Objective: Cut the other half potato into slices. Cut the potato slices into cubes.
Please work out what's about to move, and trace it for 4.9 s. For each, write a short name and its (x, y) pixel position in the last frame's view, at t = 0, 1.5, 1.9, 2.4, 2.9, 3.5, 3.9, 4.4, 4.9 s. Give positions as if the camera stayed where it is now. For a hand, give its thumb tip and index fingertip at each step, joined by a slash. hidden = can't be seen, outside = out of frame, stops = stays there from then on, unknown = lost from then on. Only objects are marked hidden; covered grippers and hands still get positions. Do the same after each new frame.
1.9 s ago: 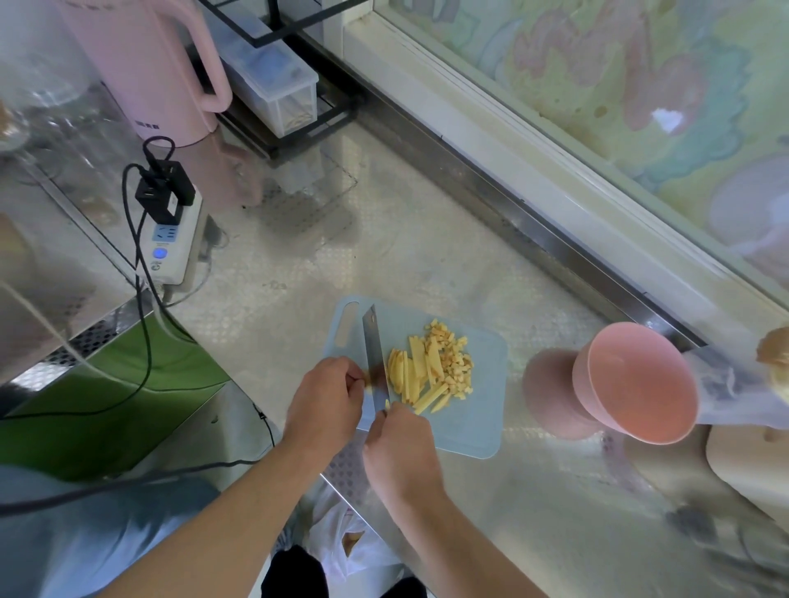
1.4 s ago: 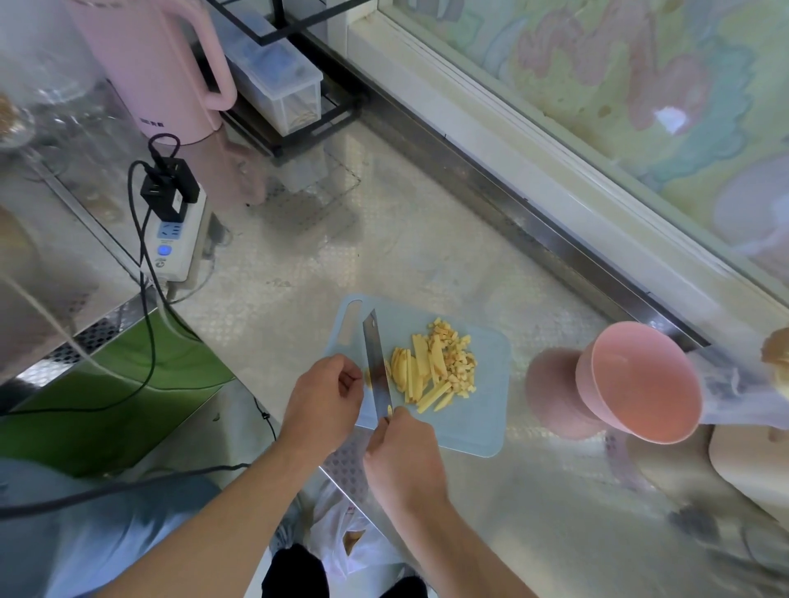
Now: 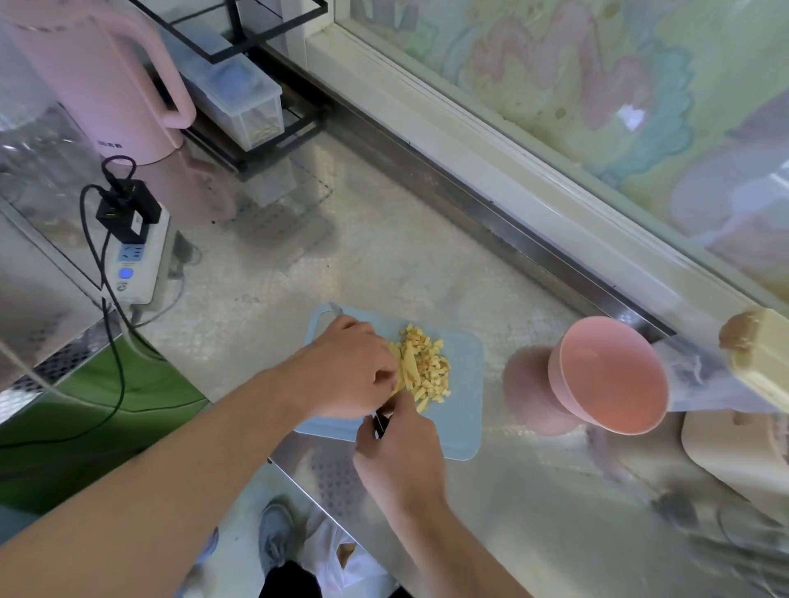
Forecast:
steel kitchen knife with black handle: (377, 419) (457, 365) (464, 363) (454, 361) (448, 360) (457, 360) (440, 358) (402, 373) (410, 371)
bunch of potato strips: (406, 372) (397, 377) (400, 374) (394, 368) (375, 364) (347, 374) (347, 368) (364, 378) (368, 377)
left hand: (384, 377)/(374, 395) (379, 346)/(367, 349) (408, 362)/(378, 347) (411, 364)/(369, 344) (379, 373)/(367, 350) (408, 394)/(401, 377) (378, 398)/(383, 377) (383, 399)/(342, 352) (367, 394)/(372, 350)
right hand: (371, 422)/(379, 411) (460, 423)/(459, 426) (467, 420)/(465, 423) (460, 417)/(460, 423) (456, 415)/(455, 422) (458, 408)/(461, 419) (446, 414)/(447, 421) (427, 424)/(429, 422) (432, 427)/(436, 429)

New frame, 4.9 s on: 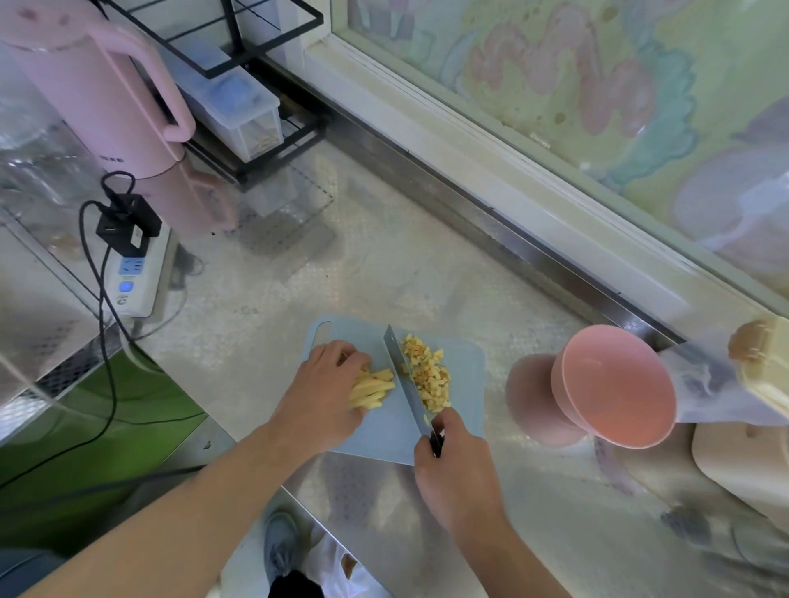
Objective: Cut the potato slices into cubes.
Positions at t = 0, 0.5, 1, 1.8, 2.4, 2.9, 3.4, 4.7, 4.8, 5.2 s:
steel kitchen knife with black handle: (408, 383) (406, 386) (404, 386) (399, 381) (398, 383) (402, 387) (399, 386) (393, 382) stops
left hand: (366, 407)/(370, 362) (379, 401)/(380, 375) (379, 406)/(381, 378) (373, 399)/(379, 383) (379, 400)/(384, 378) (380, 410)/(383, 378) (367, 401)/(372, 388) stops
right hand: (430, 442)/(435, 444) (425, 443)/(429, 447) (423, 441)/(425, 450) (418, 435)/(415, 441) (418, 432)/(416, 441) (424, 439)/(420, 446) (418, 441)/(420, 455) (409, 431)/(409, 453) (409, 430)/(407, 452) (407, 454)/(401, 455)

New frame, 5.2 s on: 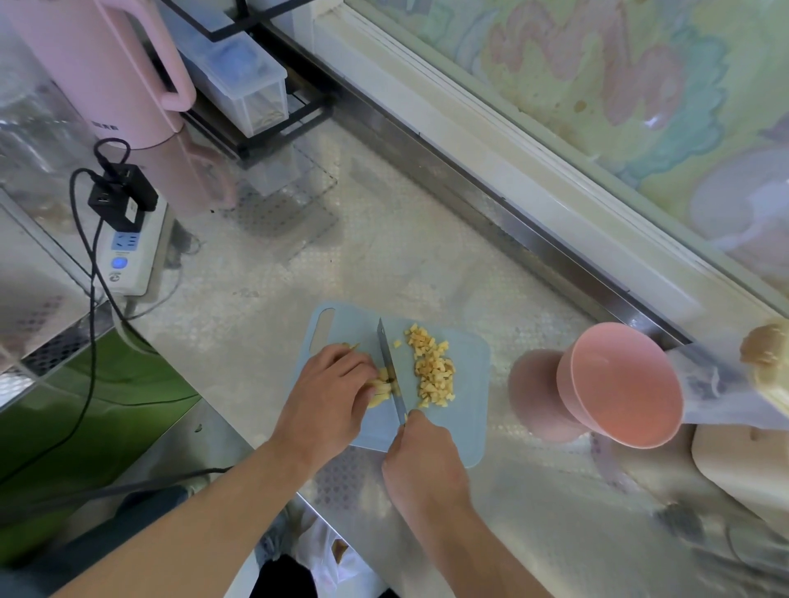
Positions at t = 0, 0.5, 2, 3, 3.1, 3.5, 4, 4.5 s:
right hand: (411, 447)/(405, 448) (411, 431)/(409, 451) (406, 430)/(405, 452) stops

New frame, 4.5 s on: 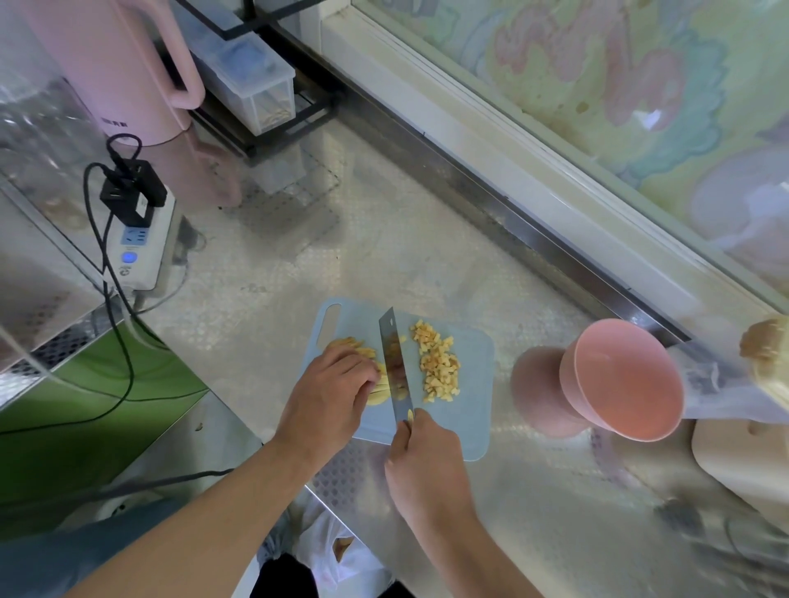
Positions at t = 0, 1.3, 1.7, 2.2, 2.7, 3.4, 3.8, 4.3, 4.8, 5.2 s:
steel kitchen knife with black handle: (394, 366) (390, 367) (386, 367) (382, 364) (389, 370) (379, 366) (378, 365) (385, 361) (380, 364) (376, 363)
left hand: (370, 383)/(374, 383) (366, 381)/(368, 381) (367, 381)/(368, 386) (364, 382)/(365, 385) (360, 380)/(365, 383) (356, 381)/(361, 384) (355, 382)/(361, 386) (357, 378)/(361, 373) (357, 380)/(359, 379) (356, 381)/(358, 381)
right hand: (410, 424)/(410, 447) (404, 425)/(404, 449) (400, 426)/(398, 442) (392, 430)/(387, 433) (398, 428)/(399, 450) (391, 436)/(388, 437) (389, 432)/(384, 438) (395, 420)/(395, 444) (396, 422)/(394, 443) (390, 433)/(388, 436)

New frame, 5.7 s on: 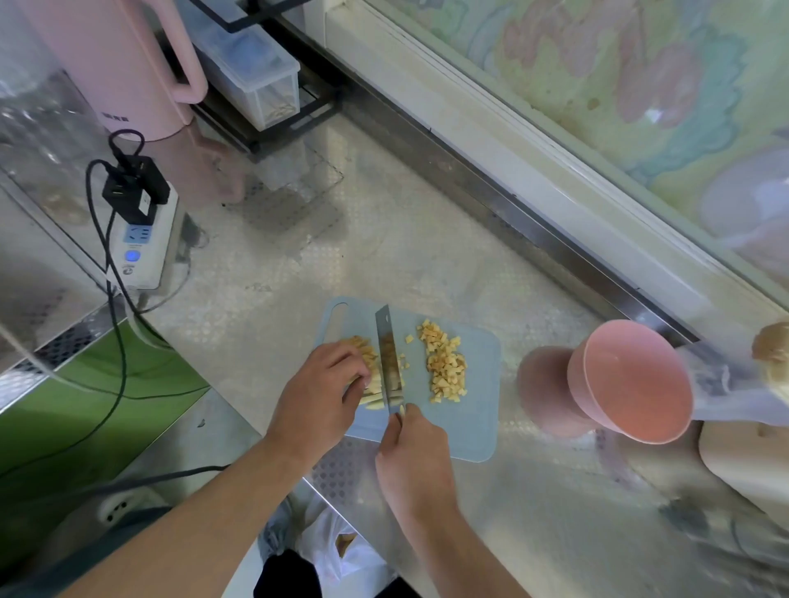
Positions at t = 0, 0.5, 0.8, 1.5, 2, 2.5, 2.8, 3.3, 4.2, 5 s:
steel kitchen knife with black handle: (390, 360) (383, 363) (382, 363) (378, 364) (389, 363) (383, 368) (380, 370) (375, 368) (388, 373) (376, 366)
bunch of potato strips: (371, 377) (369, 378) (368, 377) (368, 378) (370, 377) (367, 377) (366, 376) (365, 377) (364, 372) (357, 366)
right hand: (398, 417)/(393, 434) (398, 424)/(396, 448) (395, 423)/(392, 443) (392, 436)/(389, 436) (397, 422)/(390, 442) (396, 427)/(395, 454) (394, 432)/(392, 450) (390, 443)/(384, 444) (399, 426)/(401, 454) (391, 419)/(393, 448)

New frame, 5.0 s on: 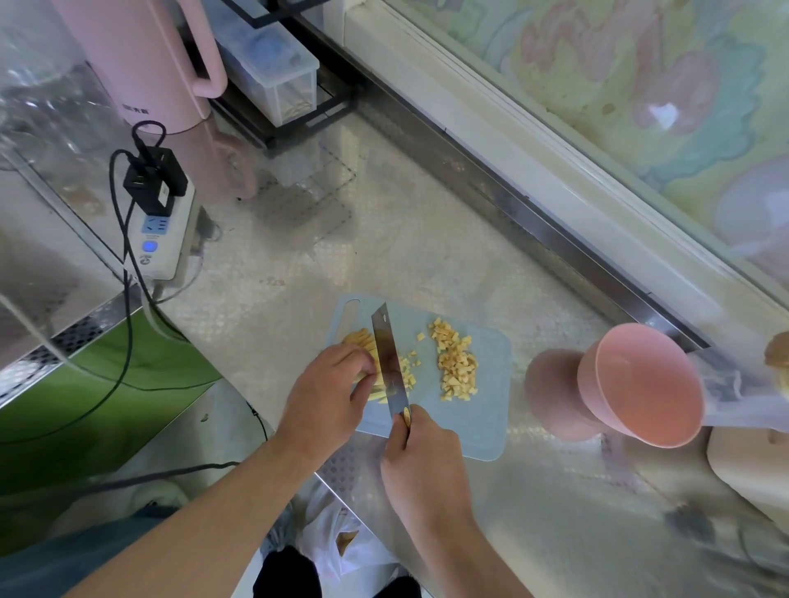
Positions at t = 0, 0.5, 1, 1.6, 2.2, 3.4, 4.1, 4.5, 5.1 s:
steel kitchen knife with black handle: (390, 361) (386, 362) (383, 362) (392, 364) (390, 366) (436, 369) (459, 392) (452, 403) (453, 401)
bunch of potato strips: (370, 361) (368, 356) (364, 347) (363, 344) (363, 342) (363, 338) (363, 338) (363, 338) hidden
left hand: (368, 379)/(370, 380) (368, 381)/(370, 380) (367, 381)/(370, 380) (369, 382)/(370, 384) (365, 393)/(373, 378) (389, 395)/(394, 394) (443, 355)/(452, 366) (441, 364)/(455, 378) (472, 377)/(460, 370)
right hand: (404, 414)/(406, 444) (400, 412)/(398, 442) (397, 425)/(395, 437) (405, 420)/(403, 449) (404, 418)/(403, 449) (447, 425)/(448, 456) (473, 414)/(481, 424) (467, 417)/(473, 420) (469, 413)/(473, 406)

